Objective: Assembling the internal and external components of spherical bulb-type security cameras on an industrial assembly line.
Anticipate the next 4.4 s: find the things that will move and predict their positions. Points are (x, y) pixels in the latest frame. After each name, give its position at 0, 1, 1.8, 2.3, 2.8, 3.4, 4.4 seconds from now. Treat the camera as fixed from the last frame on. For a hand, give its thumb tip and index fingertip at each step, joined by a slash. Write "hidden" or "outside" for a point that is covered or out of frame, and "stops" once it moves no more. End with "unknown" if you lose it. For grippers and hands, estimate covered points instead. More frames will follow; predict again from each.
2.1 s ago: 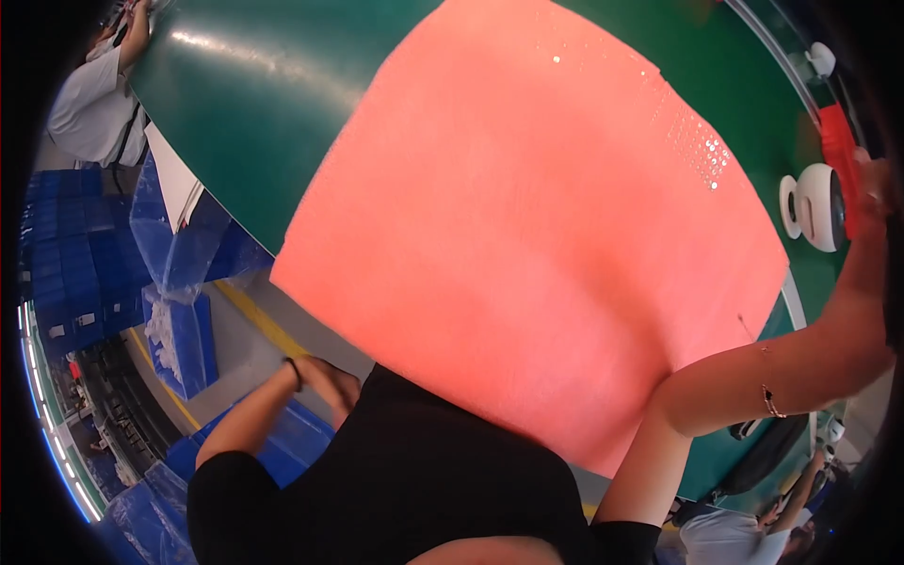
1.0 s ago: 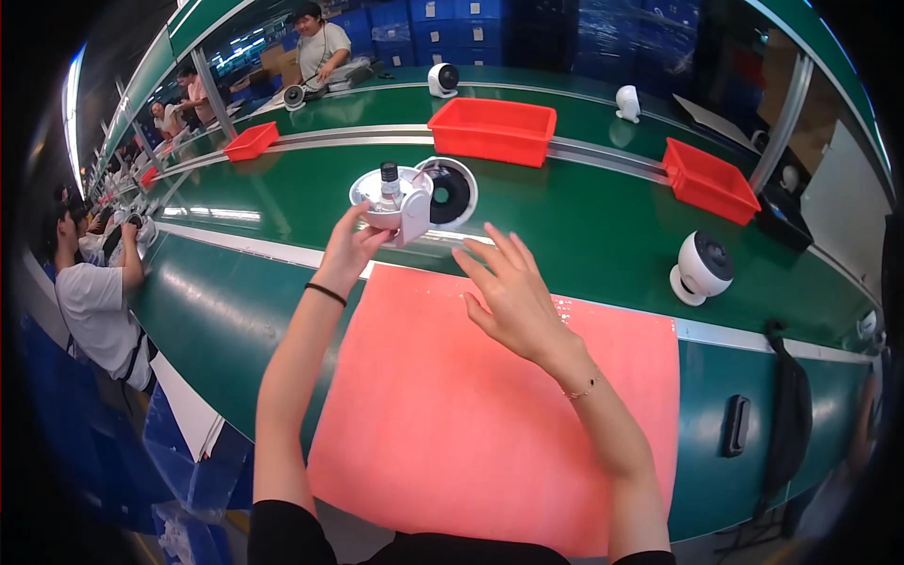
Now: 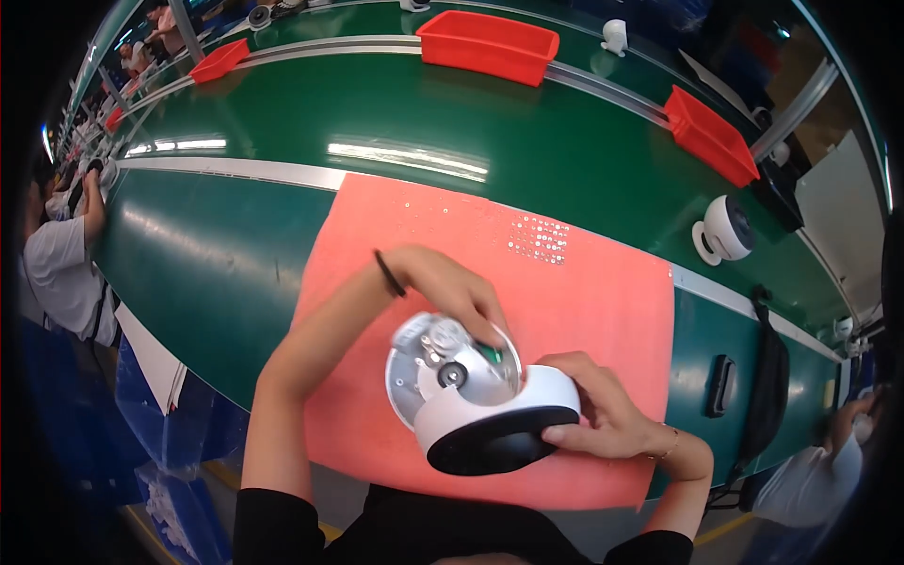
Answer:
white spherical security camera with black face: (480, 398) (465, 398) (453, 391) (456, 394) (447, 391) (457, 344) (522, 117)
left hand: (499, 338)/(496, 349) (451, 464)/(424, 403) (418, 433)/(374, 419) (423, 436)/(376, 424) (422, 430)/(372, 422) (462, 418)/(424, 303) (400, 112)/(454, 98)
right hand: (540, 438)/(528, 365) (515, 423)/(500, 357) (489, 344)/(523, 352) (484, 374)/(508, 349) (473, 434)/(451, 370) (466, 397)/(495, 294) (477, 201)/(563, 108)

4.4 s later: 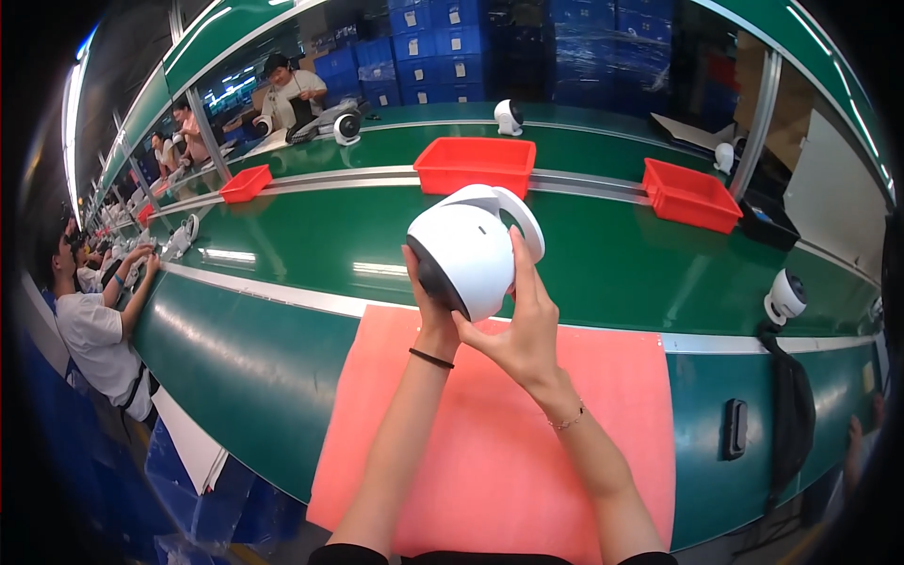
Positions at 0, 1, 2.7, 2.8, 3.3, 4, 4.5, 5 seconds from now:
white spherical security camera with black face: (466, 254) (571, 263) (690, 265) stops
left hand: (398, 250)/(442, 231) (407, 273)/(413, 266) (503, 298)/(516, 287) (503, 298)/(516, 287) unknown
right hand: (461, 317)/(515, 230) (592, 261)/(593, 271) (492, 318)/(469, 296) (491, 317)/(466, 305) (490, 320)/(471, 291) stops

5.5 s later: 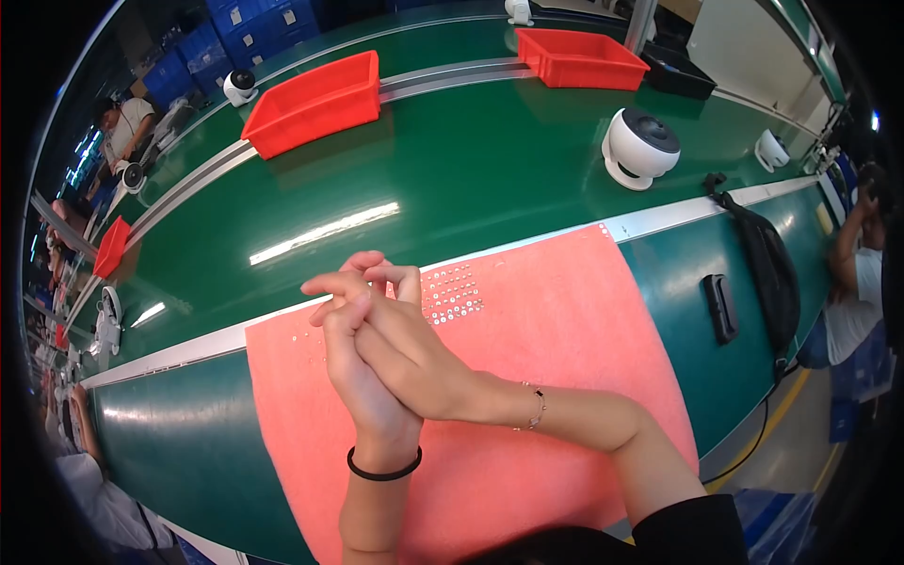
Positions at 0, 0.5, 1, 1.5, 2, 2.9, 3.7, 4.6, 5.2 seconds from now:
left hand: (354, 291)/(376, 262) (346, 299)/(372, 264) (316, 294)/(364, 258) (345, 291)/(378, 266) (368, 282)/(364, 261) (299, 280)/(302, 247) (372, 276)/(427, 262) (365, 279)/(409, 282) (343, 306)/(379, 312)
right hand: (356, 327)/(318, 298) (356, 331)/(315, 297) (353, 328)/(319, 305) (370, 339)/(377, 341) (437, 352)/(472, 346) (417, 385)/(451, 378) (406, 342)/(423, 342) (392, 361)/(397, 356) (379, 371)/(385, 365)

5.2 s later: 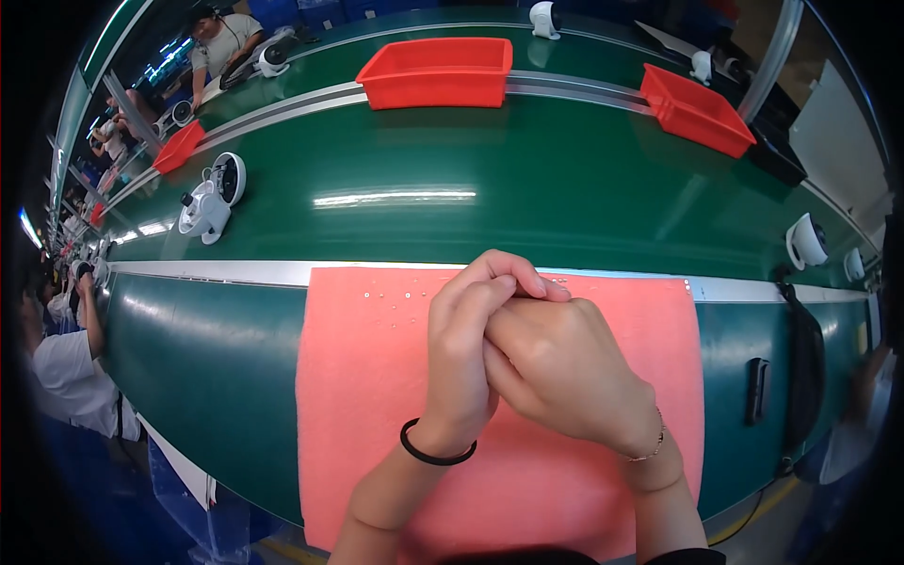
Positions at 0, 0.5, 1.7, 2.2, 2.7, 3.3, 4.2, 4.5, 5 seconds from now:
white spherical security camera with black face: (210, 199) (210, 199) (210, 199) (210, 199) (210, 199) (210, 199) (282, 195) (293, 228) (273, 474)
left hand: (502, 276)/(532, 292) (494, 279)/(524, 296) (485, 284)/(517, 301) (481, 283)/(511, 302) (478, 284)/(509, 303) (474, 269)/(502, 270) (259, 207)/(272, 204) (236, 215)/(264, 224) (291, 277)/(318, 266)

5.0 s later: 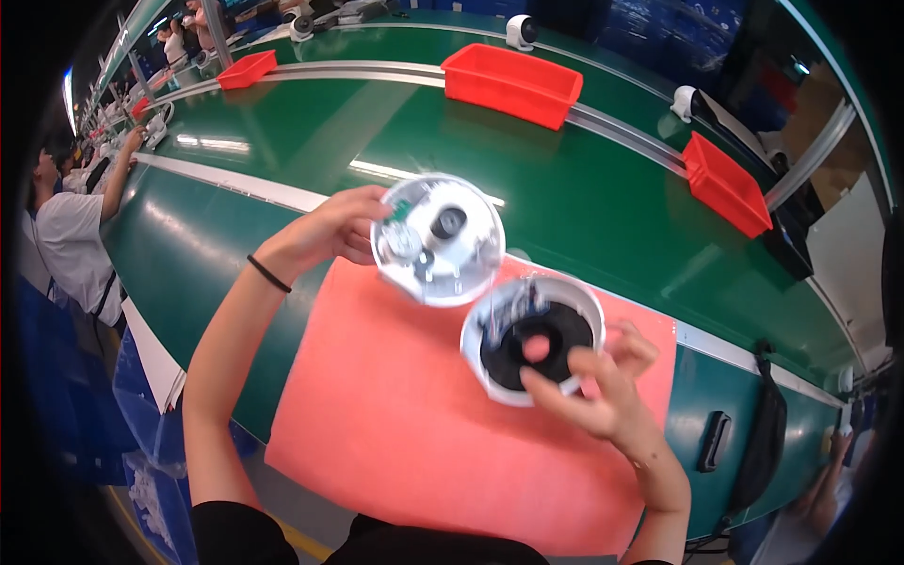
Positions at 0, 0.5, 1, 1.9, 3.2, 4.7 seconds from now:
white spherical security camera with black face: (480, 282) (459, 451) (446, 437) (443, 438) (444, 438) (475, 257)
left hand: (389, 204)/(401, 207) (512, 409)/(507, 410) (431, 498)/(415, 456) (429, 481)/(389, 453) (425, 475)/(378, 456) (375, 253)/(433, 218)
right hand: (555, 379)/(535, 383) (529, 500)/(530, 440) (508, 466)/(513, 415) (501, 441)/(518, 424) (467, 500)/(450, 452) (468, 353)/(549, 216)

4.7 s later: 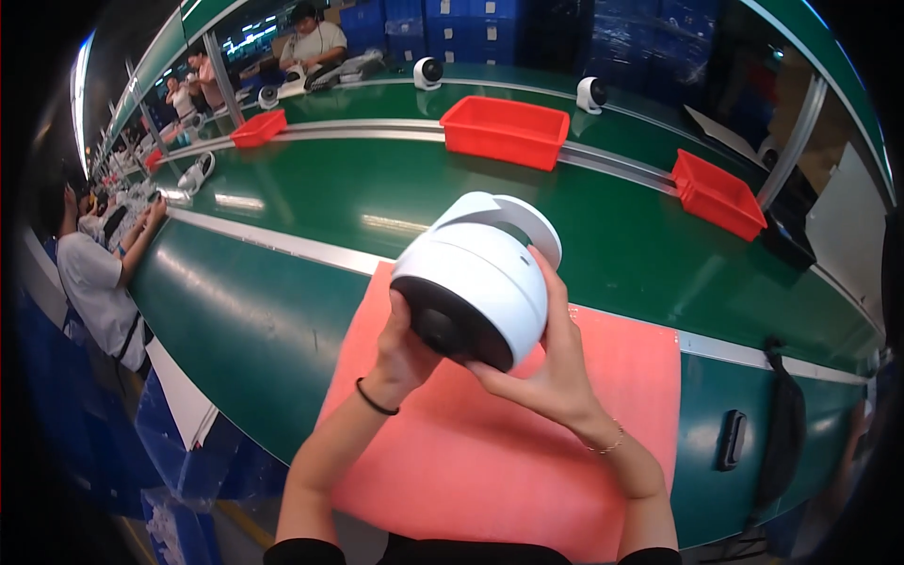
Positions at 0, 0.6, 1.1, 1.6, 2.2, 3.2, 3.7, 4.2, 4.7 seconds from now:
white spherical security camera with black face: (473, 287) (519, 225) (521, 233) (570, 225) (553, 226) (582, 245) (617, 248) stops
left hand: (393, 291)/(440, 261) (435, 213)/(474, 199) (455, 231)/(472, 204) (496, 206)/(508, 202) (501, 212)/(521, 208) (613, 330)/(601, 285) (609, 399)/(611, 350) (612, 402)/(616, 357) (612, 402)/(617, 357)
right hand: (476, 371)/(534, 249) (503, 286)/(571, 203) (522, 284)/(570, 202) (616, 227)/(558, 228) (562, 250)/(593, 233) (605, 249)/(602, 258) (508, 283)/(510, 259) (449, 378)/(446, 372) (446, 381)/(444, 373)

